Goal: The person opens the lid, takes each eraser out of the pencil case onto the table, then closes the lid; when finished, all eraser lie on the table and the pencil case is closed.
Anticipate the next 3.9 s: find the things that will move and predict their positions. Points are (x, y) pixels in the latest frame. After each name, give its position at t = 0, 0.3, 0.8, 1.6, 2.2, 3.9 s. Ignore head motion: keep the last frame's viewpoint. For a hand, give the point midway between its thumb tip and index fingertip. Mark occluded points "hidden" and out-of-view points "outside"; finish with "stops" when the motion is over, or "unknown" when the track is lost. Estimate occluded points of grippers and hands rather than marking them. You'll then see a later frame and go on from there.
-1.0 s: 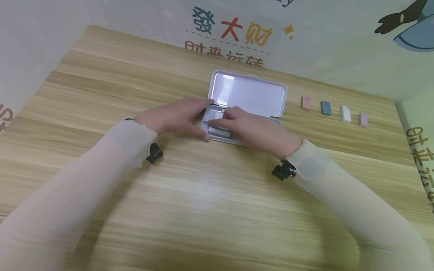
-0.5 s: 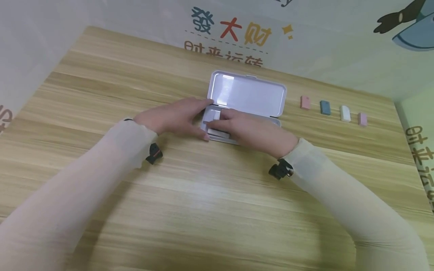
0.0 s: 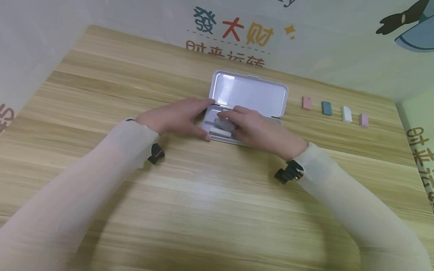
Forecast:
pale gray eraser: (224, 124) (229, 122) (249, 120) (347, 109) (383, 119) (377, 124)
right hand: (219, 124) (225, 124) (244, 120) (334, 110) (371, 120) (368, 127)

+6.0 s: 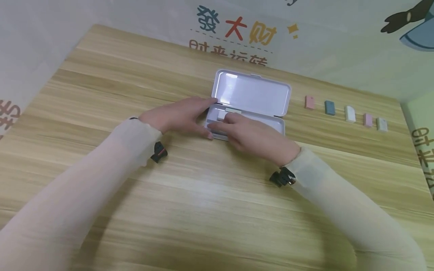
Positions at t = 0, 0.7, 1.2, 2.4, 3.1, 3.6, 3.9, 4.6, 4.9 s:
white eraser with small mark: (220, 132) (222, 130) (245, 122) (314, 128) stops
right hand: (213, 133) (217, 127) (240, 122) (303, 130) (303, 131) (305, 131) (301, 116) (241, 120) (231, 119)

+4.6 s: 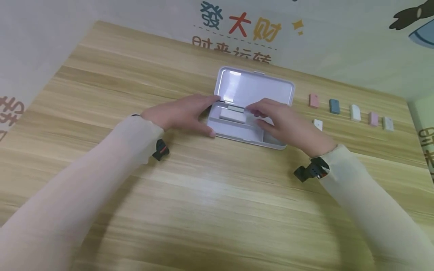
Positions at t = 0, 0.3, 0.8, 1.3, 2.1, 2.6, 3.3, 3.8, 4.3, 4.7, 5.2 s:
long white eraser: (233, 115) (233, 115) (233, 115) (229, 115) (228, 116) (236, 113) (257, 108) (294, 117) (332, 127) (340, 134) (340, 136)
right hand: (244, 119) (234, 117) (227, 117) (224, 116) (227, 118) (230, 115) (251, 111) (285, 120) (319, 129) (327, 135) (326, 137)

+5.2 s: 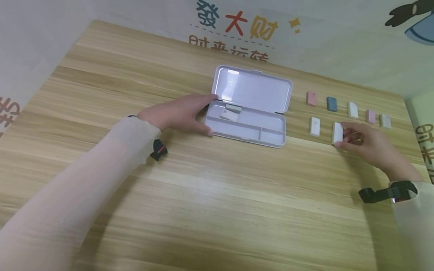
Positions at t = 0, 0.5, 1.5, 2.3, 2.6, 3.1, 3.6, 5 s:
pale green eraser: (233, 108) (233, 108) (233, 108) (232, 109) (233, 108) (233, 108) (235, 108) (291, 119)
right hand: (324, 135) (326, 134) (246, 113) (224, 115) (224, 114) (225, 112) (230, 109) (283, 122)

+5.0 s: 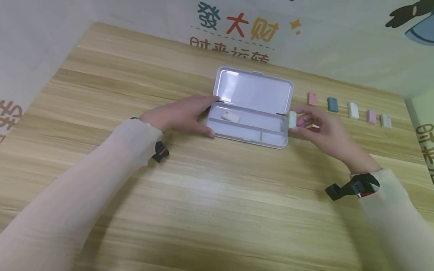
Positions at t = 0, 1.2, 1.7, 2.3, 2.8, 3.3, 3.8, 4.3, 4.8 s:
pale green eraser: (292, 120) (359, 139) stops
right hand: (284, 122) (344, 139) (344, 140) (345, 140) (329, 120) (255, 120) (227, 120) (224, 115) (224, 116)

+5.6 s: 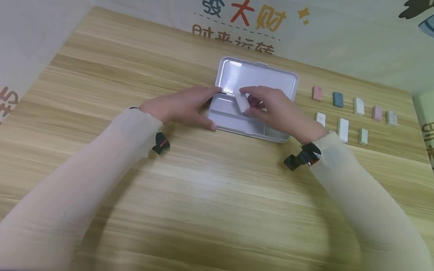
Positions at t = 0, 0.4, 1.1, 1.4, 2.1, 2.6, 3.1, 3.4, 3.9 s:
small white eraser: (242, 103) (275, 108) (346, 126) (374, 134) (383, 142) stops
right hand: (237, 105) (267, 110) (333, 126) (359, 133) (369, 141) (369, 142) (374, 131) (339, 108) (289, 83)

